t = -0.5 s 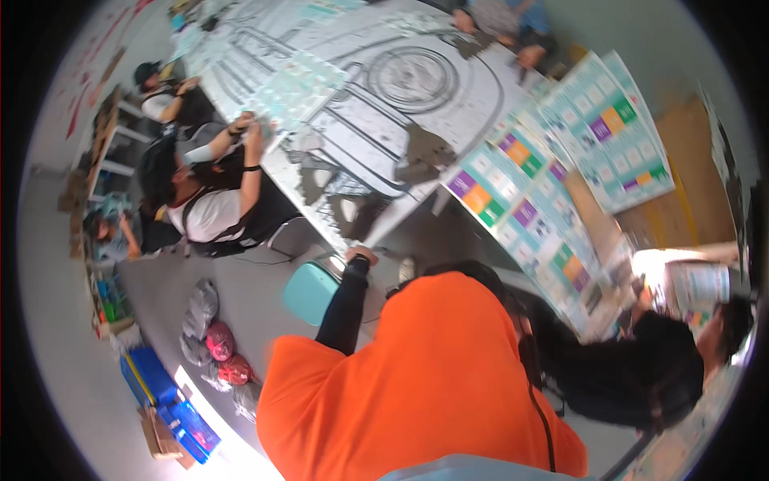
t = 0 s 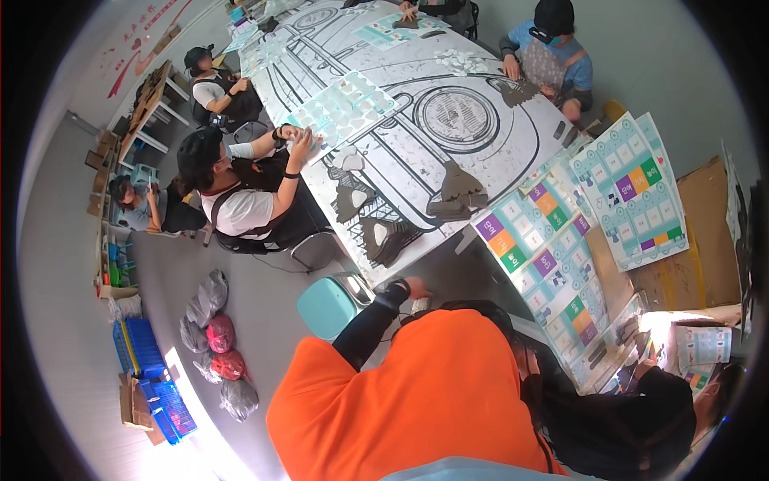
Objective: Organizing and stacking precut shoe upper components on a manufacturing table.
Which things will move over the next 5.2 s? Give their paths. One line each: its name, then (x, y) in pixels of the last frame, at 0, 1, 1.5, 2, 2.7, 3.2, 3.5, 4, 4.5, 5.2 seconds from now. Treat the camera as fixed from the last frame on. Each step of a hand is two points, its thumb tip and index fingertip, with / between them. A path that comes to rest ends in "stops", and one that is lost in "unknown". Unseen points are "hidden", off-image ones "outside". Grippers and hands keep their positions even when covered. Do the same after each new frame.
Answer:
left hand: (426, 297)/(420, 293) (442, 310)/(431, 313) (441, 318)/(435, 301) (449, 327)/(447, 307) (385, 340)/(394, 329) (370, 358)/(378, 349) (360, 339)/(367, 331) (422, 317)/(420, 304) (428, 309)/(424, 303) (407, 276)/(401, 270)
right hand: (511, 329)/(507, 331) (515, 357)/(511, 360) (504, 353)/(503, 350) (510, 358)/(518, 349) (503, 375)/(503, 366) (474, 427)/(473, 421) (485, 409)/(479, 406) (469, 357)/(469, 358) (463, 362)/(468, 364) (487, 380)/(488, 378)

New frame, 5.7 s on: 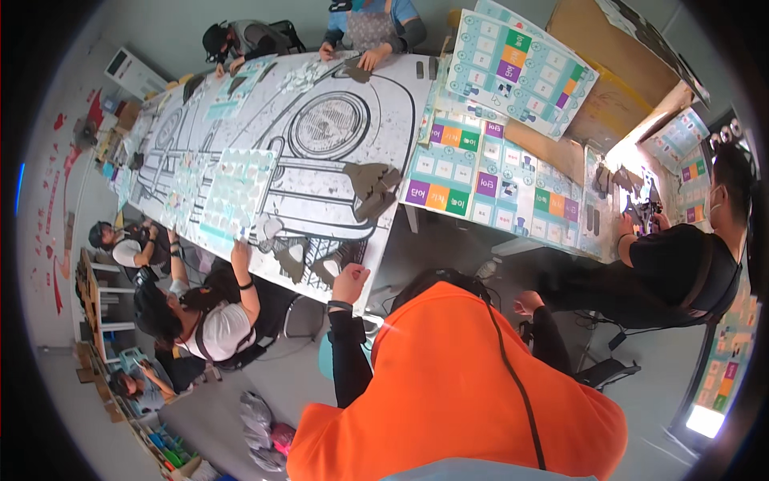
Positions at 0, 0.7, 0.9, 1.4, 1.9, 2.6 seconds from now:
teal printed sheet covered with white cut pieces: (192, 192) (192, 192) (192, 192) (192, 192) (228, 214) (282, 243)
left hand: (367, 271)/(361, 270) (390, 279)/(388, 270) (416, 289)/(419, 278) (430, 285)/(430, 274) (401, 278)/(399, 268) (283, 328)/(297, 300)
right hand: (514, 299)/(514, 304) (481, 307)/(479, 293) (478, 303)/(476, 298) (493, 284)/(489, 281) (498, 297)/(495, 286) (483, 265)/(483, 262)

